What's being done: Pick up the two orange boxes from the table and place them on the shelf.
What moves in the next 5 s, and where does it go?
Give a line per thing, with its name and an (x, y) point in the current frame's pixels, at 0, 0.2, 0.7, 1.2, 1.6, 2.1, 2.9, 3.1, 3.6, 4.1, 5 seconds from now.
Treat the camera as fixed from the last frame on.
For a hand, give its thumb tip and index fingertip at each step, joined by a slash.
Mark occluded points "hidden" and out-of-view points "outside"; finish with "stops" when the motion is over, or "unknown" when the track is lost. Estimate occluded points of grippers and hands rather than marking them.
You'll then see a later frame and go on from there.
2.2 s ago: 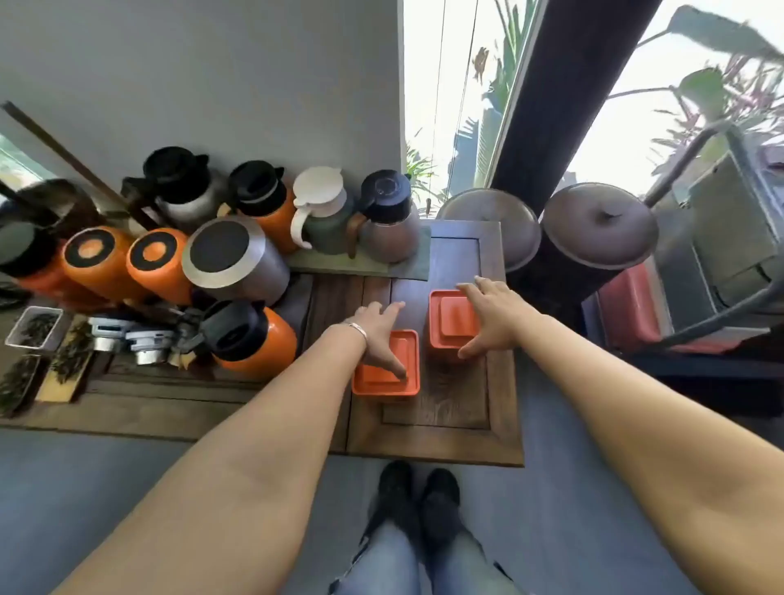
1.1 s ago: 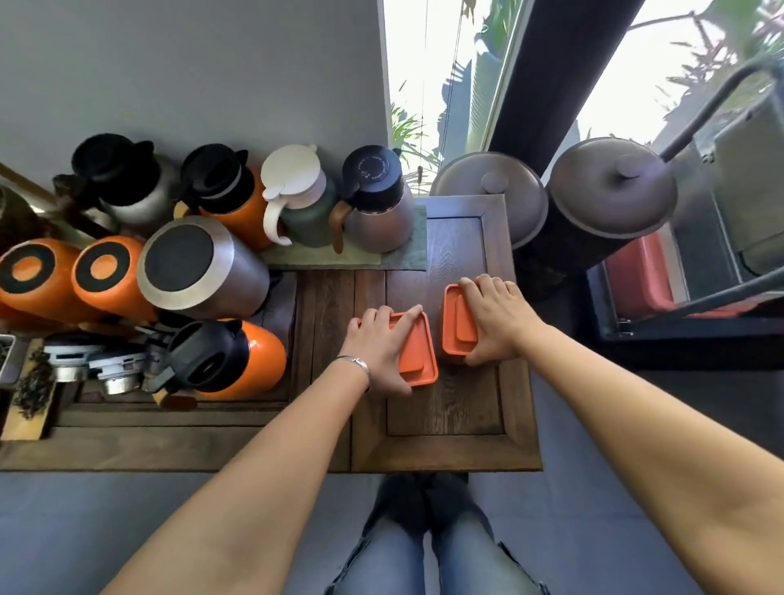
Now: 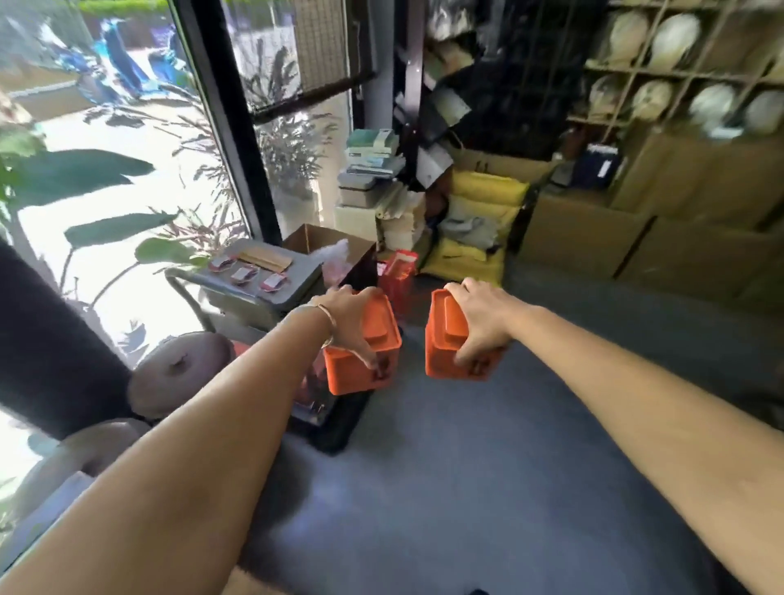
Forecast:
orange square tea tin: (364, 347) (483, 303) (694, 169) outside outside outside outside outside outside outside outside
orange square tea tin: (458, 339) (577, 306) outside outside outside outside outside outside outside outside outside
left hand: (381, 369)/(383, 294) (497, 324)/(493, 261) (717, 176)/(711, 136) outside outside outside outside outside outside outside outside
right hand: (451, 367)/(446, 284) (563, 324)/(560, 249) outside/(783, 142) outside outside outside outside outside outside outside outside

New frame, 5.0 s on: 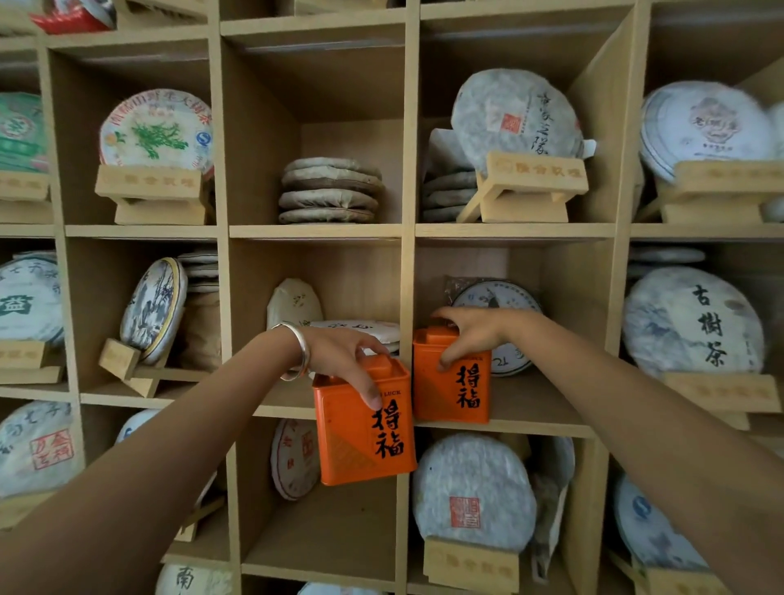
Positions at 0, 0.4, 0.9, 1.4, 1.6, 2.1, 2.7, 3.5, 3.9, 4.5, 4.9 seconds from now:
orange square tea tin: (364, 422) (369, 421) (417, 402) (578, 363) (580, 363) (556, 381) (554, 391) (551, 384) (548, 384) (547, 382) (556, 384)
orange square tea tin: (452, 375) (456, 376) (465, 385) stops
left hand: (377, 399)/(391, 355) (386, 401)/(399, 352) (436, 376)/(448, 332) (570, 325)/(538, 265) (549, 392)/(518, 336) (548, 414)/(516, 368) (540, 410)/(505, 372) (533, 471)/(532, 422) (526, 474)/(527, 426) (545, 470)/(518, 405) (553, 462)/(521, 395)
right hand: (438, 366)/(429, 313) (446, 371)/(448, 301) (468, 390)/(455, 317) (586, 363)/(607, 293) (578, 363)/(617, 298) (560, 387)/(571, 334) (561, 395)/(579, 385) (557, 475)/(565, 421) (571, 478)/(566, 425) (572, 473)/(573, 408) (582, 462)/(587, 405)

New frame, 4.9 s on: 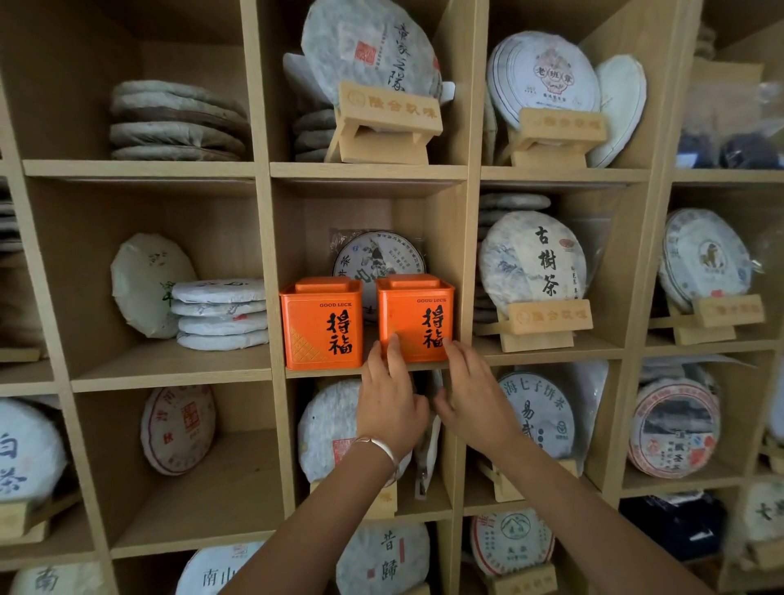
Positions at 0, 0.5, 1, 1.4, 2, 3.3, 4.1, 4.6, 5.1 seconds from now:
left hand: (415, 392)/(388, 335) (406, 316)/(410, 272) (407, 316)/(406, 284) (410, 315)/(409, 283) (408, 315)/(408, 282) (338, 314)/(337, 288) (320, 303)/(317, 286) (326, 302)/(329, 284) (329, 300)/(332, 284)
right hand: (441, 388)/(446, 338) (440, 322)/(440, 279) (440, 307)/(441, 286) (444, 306)/(448, 284) (444, 306)/(447, 286) (354, 317)/(356, 281) (345, 309)/(348, 296) (353, 308)/(355, 293) (356, 307)/(357, 294)

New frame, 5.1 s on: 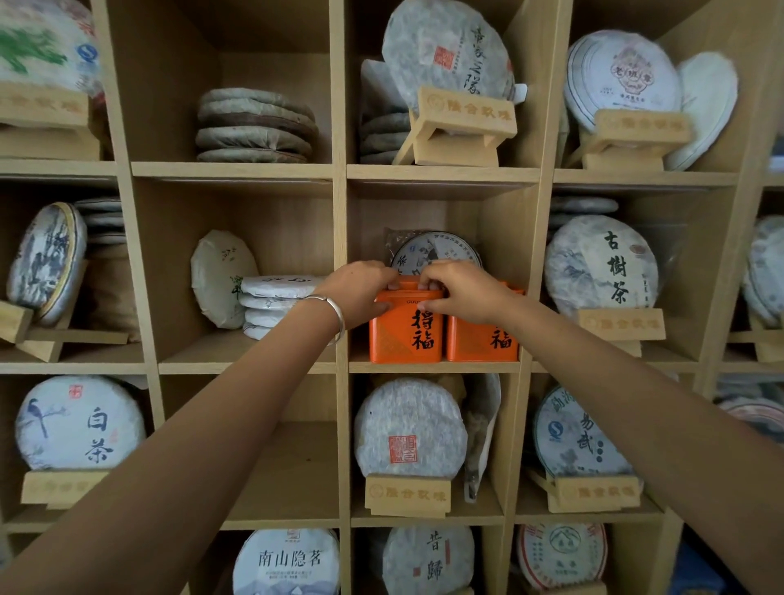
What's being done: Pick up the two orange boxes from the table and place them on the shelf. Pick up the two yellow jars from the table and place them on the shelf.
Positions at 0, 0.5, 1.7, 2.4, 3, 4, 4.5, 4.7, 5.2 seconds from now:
orange square tea tin: (483, 332) (483, 332) (483, 332) (483, 332) (476, 325) (471, 315) stops
orange square tea tin: (405, 324) (404, 323) (404, 324) (403, 323) (403, 324) (405, 318) (410, 304) stops
left hand: (393, 299)/(396, 284) (391, 299)/(395, 284) (394, 301)/(396, 284) (392, 300)/(397, 281) (406, 307)/(412, 280) (409, 313)/(410, 271) (534, 411)/(545, 358) outside unknown
right hand: (419, 307)/(420, 293) (416, 307)/(416, 294) (416, 308)/(417, 292) (414, 310)/(416, 288) (447, 323)/(455, 277) (455, 319)/(467, 272) (617, 418)/(655, 366) outside unknown

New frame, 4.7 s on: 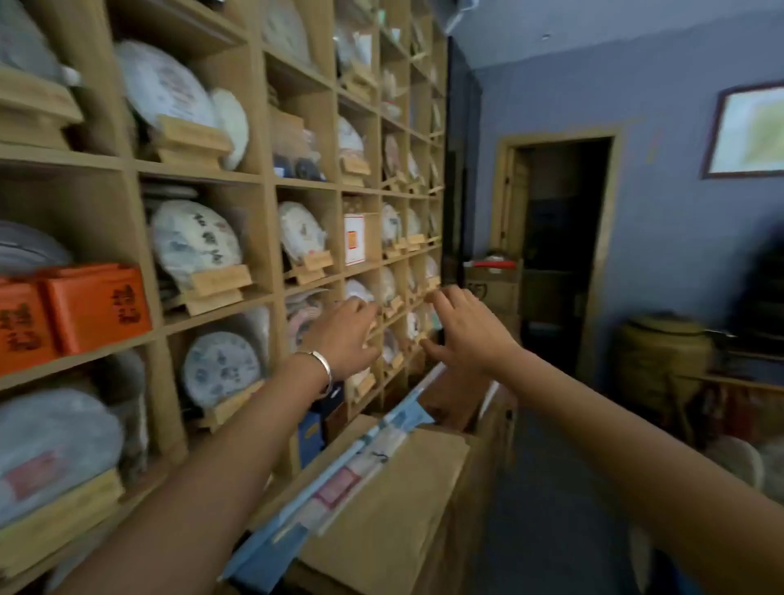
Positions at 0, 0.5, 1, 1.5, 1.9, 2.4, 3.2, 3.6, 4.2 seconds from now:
left hand: (378, 340)/(377, 312) outside outside outside outside outside outside outside outside
right hand: (419, 339)/(426, 300) outside outside outside outside outside outside outside outside/(536, 584)

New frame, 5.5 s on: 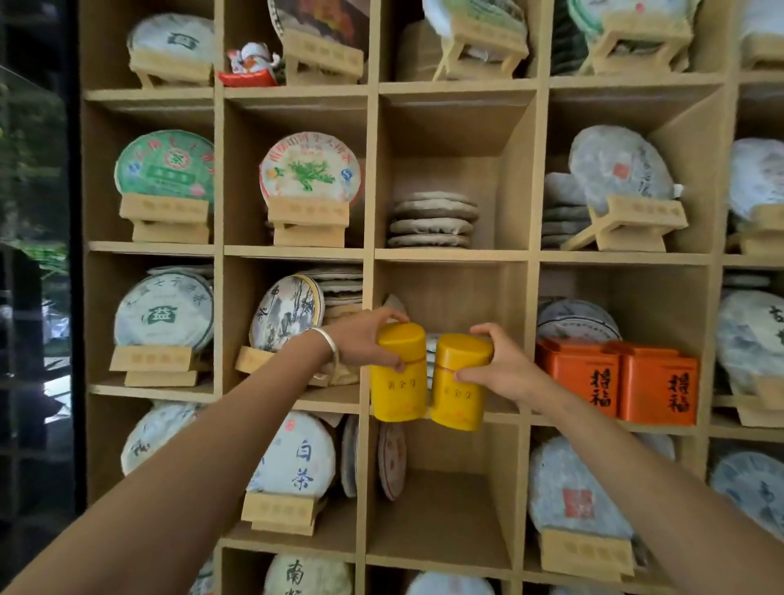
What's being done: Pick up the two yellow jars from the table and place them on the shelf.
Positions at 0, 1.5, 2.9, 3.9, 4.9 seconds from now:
yellow jar: (461, 382) (447, 363) (437, 362) (437, 361) (430, 364)
left hand: (403, 366)/(407, 319) (411, 401)/(411, 361) (399, 355)/(408, 325) (408, 352)/(413, 323) (417, 345)/(420, 320)
right hand: (452, 377)/(467, 331) (441, 388)/(462, 346) (437, 382)/(462, 329) (432, 360)/(435, 324) (436, 352)/(442, 313)

